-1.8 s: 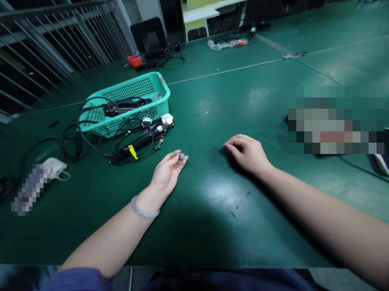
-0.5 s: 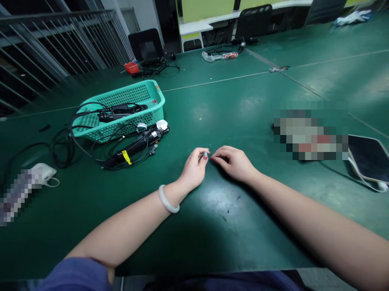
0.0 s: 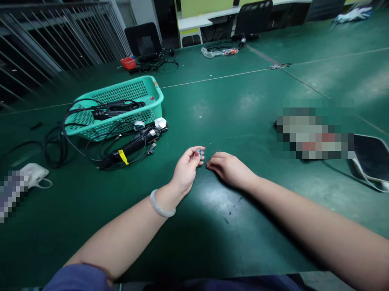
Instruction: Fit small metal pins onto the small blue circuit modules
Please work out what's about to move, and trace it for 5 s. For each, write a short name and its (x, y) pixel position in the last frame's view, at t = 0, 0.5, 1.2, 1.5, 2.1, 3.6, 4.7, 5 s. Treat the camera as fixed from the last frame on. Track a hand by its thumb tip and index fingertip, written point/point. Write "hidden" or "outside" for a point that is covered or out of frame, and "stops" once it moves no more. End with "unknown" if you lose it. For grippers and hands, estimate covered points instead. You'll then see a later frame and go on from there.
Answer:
small blue circuit module: (200, 153) (199, 154) (200, 154) (202, 154) (208, 159) (210, 159) (202, 154) (207, 158)
left hand: (199, 153)/(203, 150) (199, 153)/(201, 149) (200, 154)/(201, 149) (205, 159)/(206, 149) (213, 164)/(213, 152) (212, 164)/(213, 152) (204, 155)/(205, 149) (210, 157)/(208, 152)
right hand: (209, 166)/(206, 169) (216, 159)/(206, 157) (214, 165)/(212, 164) (216, 159)/(214, 162) (215, 160)/(215, 158) (214, 159)/(218, 151) (226, 161)/(222, 165) (220, 158)/(216, 163)

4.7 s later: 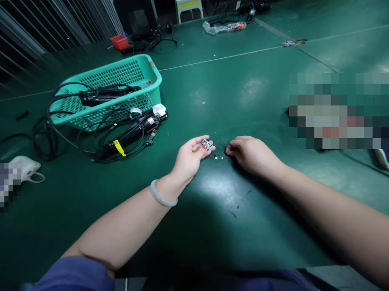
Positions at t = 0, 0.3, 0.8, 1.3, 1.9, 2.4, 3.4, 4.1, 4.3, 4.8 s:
small blue circuit module: (207, 144) (213, 148) (216, 152) (218, 154) (206, 141) (205, 141) (220, 155) (207, 143) (210, 145) (212, 146)
left hand: (209, 145)/(209, 138) (217, 146)/(214, 142) (224, 151)/(218, 148) (228, 159)/(216, 151) (206, 144)/(204, 139) (204, 143)/(202, 138) (224, 154)/(223, 149) (208, 144)/(208, 138) (214, 147)/(209, 141) (218, 150)/(210, 144)
right hand: (232, 151)/(228, 156) (228, 147)/(223, 153) (225, 151)/(222, 157) (224, 149)/(221, 152) (224, 149)/(219, 150) (215, 156)/(213, 155) (227, 147)/(222, 157) (219, 148)/(217, 150) (221, 147)/(216, 148) (222, 149)/(218, 151)

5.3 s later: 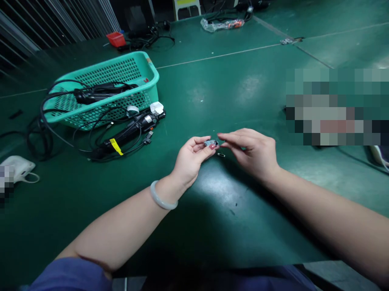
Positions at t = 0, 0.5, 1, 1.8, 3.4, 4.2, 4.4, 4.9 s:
small blue circuit module: (211, 143) (208, 145) (213, 150) (192, 140) (162, 161) (212, 138) (199, 134) (213, 141)
slotted flat metal pin: (221, 155) (218, 154) hidden hidden hidden hidden (209, 165) (209, 165)
left hand: (214, 146)/(208, 140) (212, 148)/(206, 141) (219, 155)/(213, 147) (196, 144)/(192, 136) (167, 162)/(166, 156) (210, 138)/(209, 133) (200, 134)/(200, 128) (213, 142)/(212, 132)
right hand: (223, 142)/(216, 140) (227, 152)/(224, 155) (223, 146)/(219, 150) (228, 136)/(223, 138) (227, 138)/(221, 142) (209, 159)/(207, 155) (210, 158)/(208, 158) (222, 143)/(219, 141)

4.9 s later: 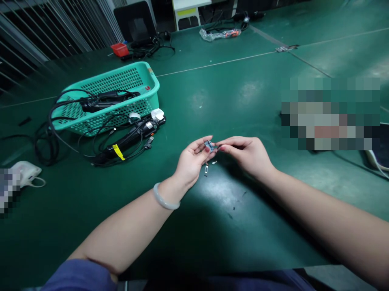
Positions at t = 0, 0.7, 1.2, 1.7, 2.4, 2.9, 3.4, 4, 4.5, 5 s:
small blue circuit module: (210, 146) (213, 147) (213, 147) (215, 147) (216, 149) (218, 150) (217, 150) (203, 147) (207, 146) (212, 148)
tiny metal pin: (215, 162) (215, 162) hidden hidden hidden hidden hidden (214, 163) (218, 148) hidden
left hand: (211, 147)/(210, 138) (218, 149)/(213, 141) (218, 148)/(217, 142) (221, 152)/(218, 141) (221, 154)/(221, 142) (222, 155)/(221, 141) (223, 155)/(221, 142) (206, 146)/(205, 142) (207, 147)/(208, 139) (219, 150)/(212, 147)
right hand: (219, 148)/(216, 146) (221, 145)/(219, 149) (221, 147)/(220, 149) (222, 145)/(224, 151) (220, 146)/(224, 151) (221, 145)/(226, 151) (221, 145)/(225, 150) (217, 157)/(216, 157) (222, 147)/(221, 151) (219, 147)/(217, 151)

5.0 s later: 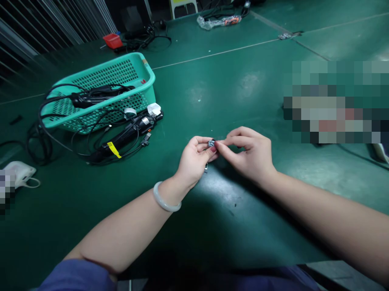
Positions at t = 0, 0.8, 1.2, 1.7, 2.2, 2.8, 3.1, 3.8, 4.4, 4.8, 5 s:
small blue circuit module: (211, 144) (198, 139) (212, 147) (213, 148) (199, 138) (204, 141) (210, 144) (212, 146) (206, 141) (203, 139) (203, 140)
slotted flat metal pin: (206, 167) (206, 167) (206, 167) (206, 167) (206, 167) (206, 167) (206, 167) (206, 167) (206, 167) (205, 161) (208, 159)
left hand: (219, 146)/(211, 142) (201, 140)/(199, 133) (218, 150)/(211, 142) (219, 152)/(215, 144) (201, 139)/(198, 136) (208, 142)/(201, 139) (216, 149)/(206, 143) (219, 147)/(209, 144) (209, 143)/(202, 139) (207, 143)/(199, 137) (207, 143)/(199, 137)
right hand: (219, 143)/(217, 147) (211, 154)/(208, 155) (220, 144)/(214, 146) (220, 146)/(216, 151) (207, 166)/(203, 163) (211, 157)/(211, 158) (219, 145)/(221, 147) (222, 145)/(217, 146) (219, 149)/(215, 148) (208, 161)/(206, 162) (213, 158)/(210, 159)

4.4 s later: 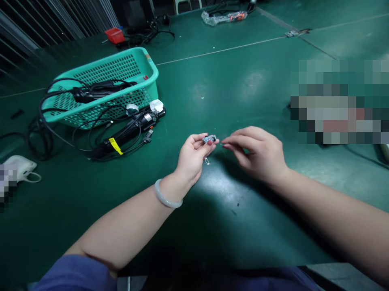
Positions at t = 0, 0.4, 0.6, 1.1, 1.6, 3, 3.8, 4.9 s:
small blue circuit module: (210, 139) (206, 137) (206, 138) (207, 138) (207, 138) (207, 139) (212, 145) (159, 160)
slotted flat metal pin: (207, 161) (208, 159) (212, 157) (215, 158) (215, 159) (217, 153) hidden hidden
left hand: (213, 141)/(206, 137) (210, 140)/(202, 135) (210, 141)/(202, 135) (210, 140)/(204, 135) (209, 140)/(203, 135) (214, 143)/(205, 137) (222, 149)/(212, 141) (160, 161)/(158, 154)
right hand: (223, 147)/(218, 146) (211, 159)/(209, 160) (216, 156)/(212, 158) (217, 153)/(217, 157) (218, 157)/(219, 160) (222, 149)/(221, 153) (221, 142)/(219, 145) (228, 133)/(224, 138)

